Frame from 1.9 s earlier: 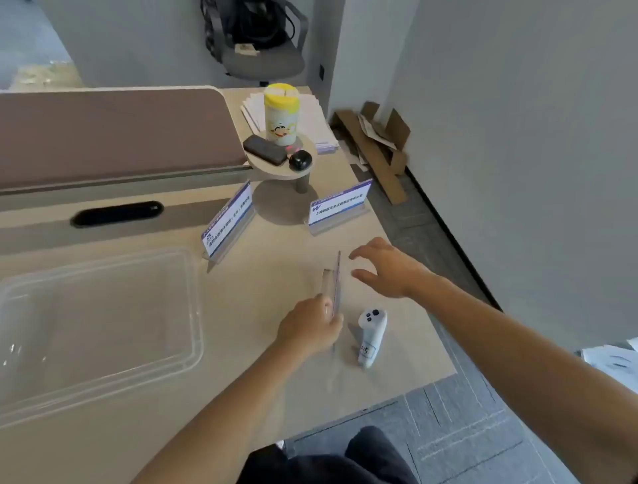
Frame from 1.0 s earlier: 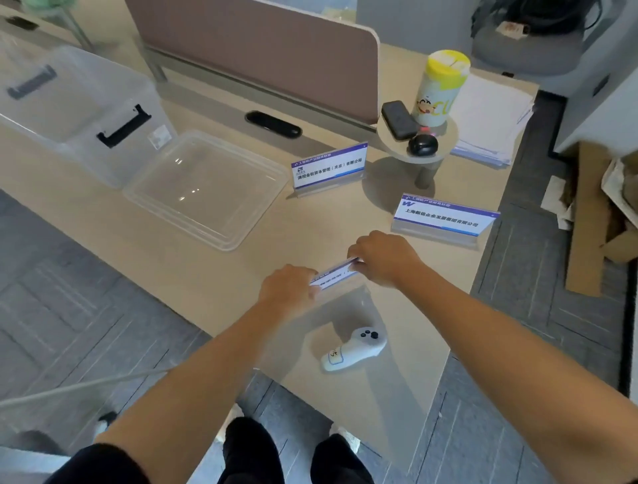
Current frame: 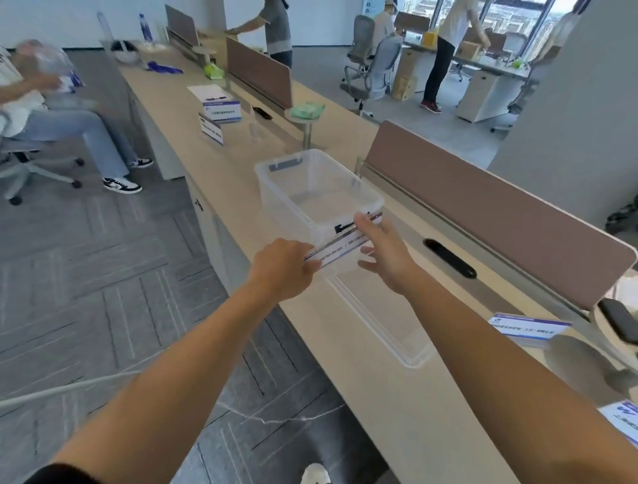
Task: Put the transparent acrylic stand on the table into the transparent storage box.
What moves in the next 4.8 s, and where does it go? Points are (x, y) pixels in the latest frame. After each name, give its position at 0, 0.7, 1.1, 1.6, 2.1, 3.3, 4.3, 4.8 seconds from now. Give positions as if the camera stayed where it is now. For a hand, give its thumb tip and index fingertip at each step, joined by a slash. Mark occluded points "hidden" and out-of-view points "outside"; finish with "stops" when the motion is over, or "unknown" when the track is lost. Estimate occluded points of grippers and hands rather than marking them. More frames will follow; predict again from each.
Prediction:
acrylic name card stand: (344, 242) (305, 153) (293, 136) (301, 163) (301, 194) (292, 188) (295, 184) (295, 184)
left hand: (315, 257)/(305, 266) (288, 156)/(292, 160) (269, 134)/(278, 135) (286, 142)/(287, 154) (284, 156)/(289, 162) (284, 160)/(290, 158) (285, 156)/(292, 158) (345, 185)/(355, 190)
right hand: (353, 214)/(358, 220) (329, 125)/(329, 132) (318, 115)/(322, 124) (324, 147)/(324, 152) (313, 174)/(312, 180) (286, 176)/(303, 181) (320, 165)/(320, 171) (367, 206)/(369, 212)

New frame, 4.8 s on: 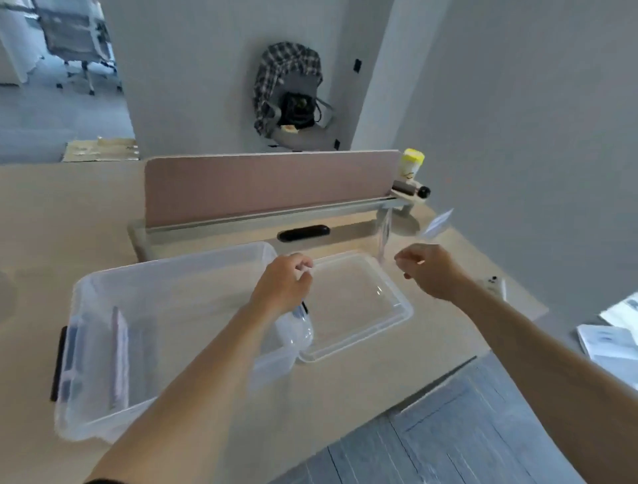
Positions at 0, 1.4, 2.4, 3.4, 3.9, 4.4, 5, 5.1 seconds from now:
acrylic name card stand: (437, 225) (437, 225) (439, 220) (447, 287) (325, 275) (218, 280) (154, 283) (151, 283)
left hand: (306, 271)/(312, 264) (447, 217)/(440, 213) (439, 219)/(431, 221) (451, 320)/(443, 337) (322, 309)/(323, 335) (246, 330)/(226, 315) (165, 328)/(147, 300) (167, 326)/(143, 295)
right hand: (399, 263)/(395, 265) (486, 207)/(481, 207) (444, 211)/(441, 213) (461, 259)/(417, 246) (328, 241)/(293, 237) (192, 247)/(185, 242) (142, 244)/(144, 244) (137, 246)/(136, 248)

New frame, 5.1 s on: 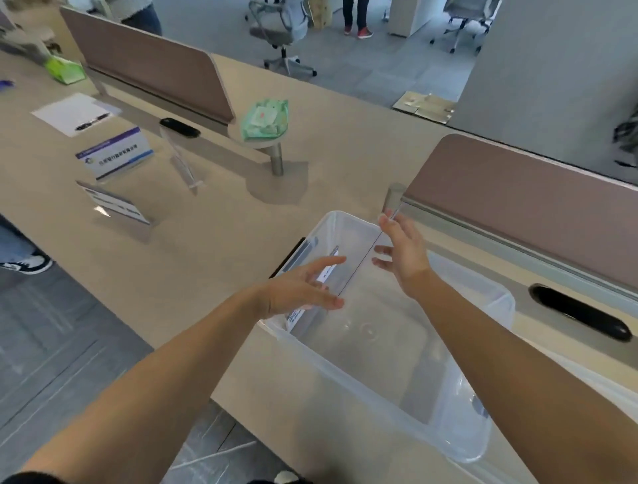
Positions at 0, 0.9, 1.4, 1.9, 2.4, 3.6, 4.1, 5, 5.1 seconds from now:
acrylic name card stand: (363, 257) (345, 304) (343, 306) (334, 302) (333, 301) (333, 292) stops
left hand: (346, 305)/(352, 260) (312, 260)/(317, 244) (304, 261)/(317, 244) (304, 260)/(317, 241) (307, 261)/(317, 242) outside outside outside outside
right hand: (378, 216)/(377, 216) (344, 265)/(354, 264) (334, 304)/(348, 286) (325, 297)/(342, 281) (327, 297)/(344, 287) outside outside outside outside

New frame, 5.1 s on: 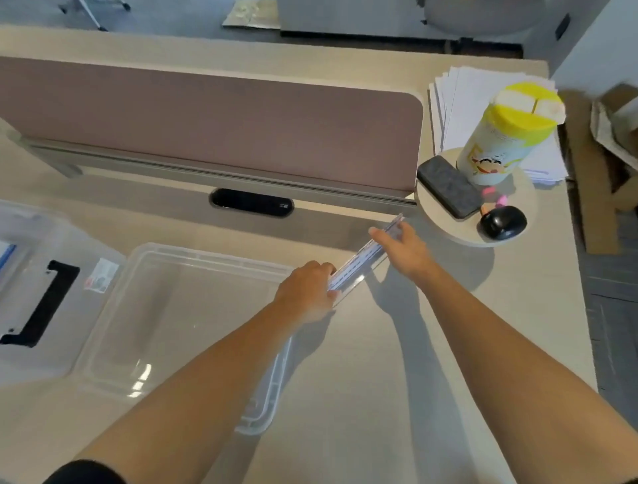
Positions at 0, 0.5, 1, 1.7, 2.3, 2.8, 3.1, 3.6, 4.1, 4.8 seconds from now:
acrylic name card stand: (363, 261) (333, 261) (110, 300) outside outside outside outside outside outside outside
left hand: (337, 287)/(332, 274) (297, 286)/(299, 282) (54, 371)/(100, 350) outside outside outside outside outside outside outside
right hand: (373, 227)/(397, 222) (339, 228)/(364, 212) (87, 258)/(131, 220) outside outside outside outside outside outside/(13, 236) outside/(2, 272)

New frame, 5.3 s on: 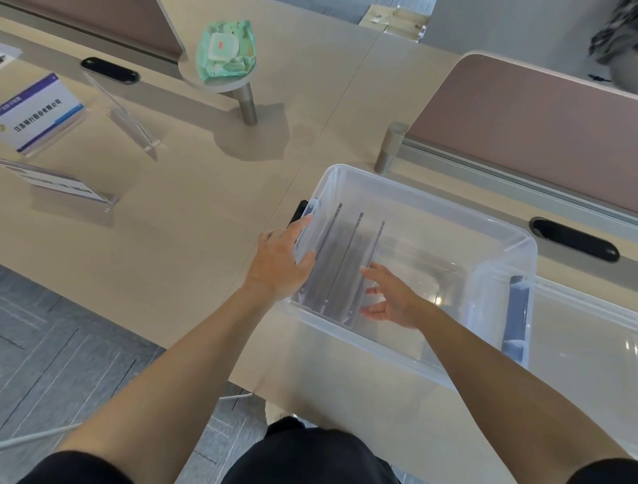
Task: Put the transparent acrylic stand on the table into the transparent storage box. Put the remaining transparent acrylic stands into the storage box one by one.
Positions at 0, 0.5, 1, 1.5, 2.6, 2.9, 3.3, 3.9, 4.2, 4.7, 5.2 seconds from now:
acrylic name card stand: (56, 183) (56, 183) (56, 183) (56, 183) (62, 184) (83, 184) (155, 163) (171, 172) (167, 209) (333, 228) (432, 198)
left hand: (309, 248)/(308, 212) (303, 239)/(304, 222) (96, 266)/(106, 267) outside (33, 176)/(47, 170) (54, 175)/(63, 176) (125, 166)/(127, 168) (151, 189)/(129, 206) (141, 267)/(172, 228) (344, 261)/(337, 179) (451, 280)/(448, 192)
right hand: (359, 270)/(365, 263) (367, 235)/(372, 239) (149, 240)/(165, 242) outside/(39, 247) (69, 178)/(82, 180) (96, 169)/(103, 172) (162, 147)/(168, 139) (145, 102)/(200, 98) (131, 124)/(188, 107) (313, 162)/(356, 95) (433, 137)/(461, 90)

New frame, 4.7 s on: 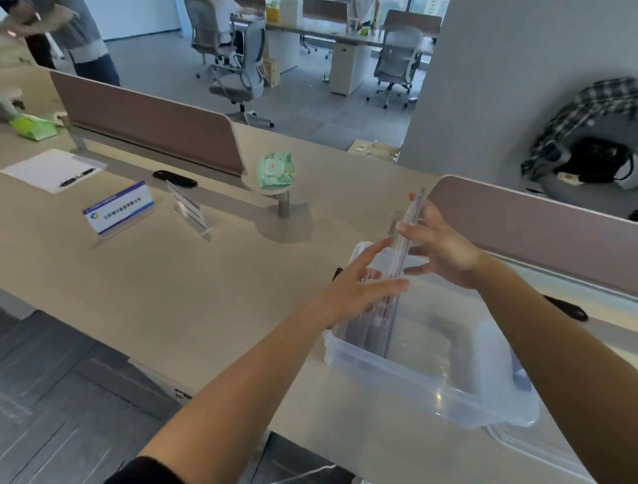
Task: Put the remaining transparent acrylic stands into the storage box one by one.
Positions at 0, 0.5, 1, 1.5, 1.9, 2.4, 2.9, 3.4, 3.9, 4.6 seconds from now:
acrylic name card stand: (397, 264) (449, 252) (448, 279) (458, 318) (429, 343) (432, 335) (426, 333) (415, 328) (414, 330) (420, 332)
left hand: (409, 281)/(397, 237) (470, 299)/(457, 248) (448, 310)/(449, 273) (356, 302)/(354, 269) (363, 299)/(357, 271) (356, 296)/(353, 270) (355, 295)/(354, 271) (354, 295)/(354, 271) (354, 295)/(354, 270) (323, 279)/(323, 274)
right hand: (392, 225)/(401, 196) (442, 218)/(451, 195) (450, 245)/(445, 236) (471, 288)/(467, 273) (434, 318)/(431, 304) (419, 349)/(433, 299) (411, 349)/(428, 300) (400, 343)/(418, 298) (400, 344)/(417, 298) (397, 277)/(400, 286)

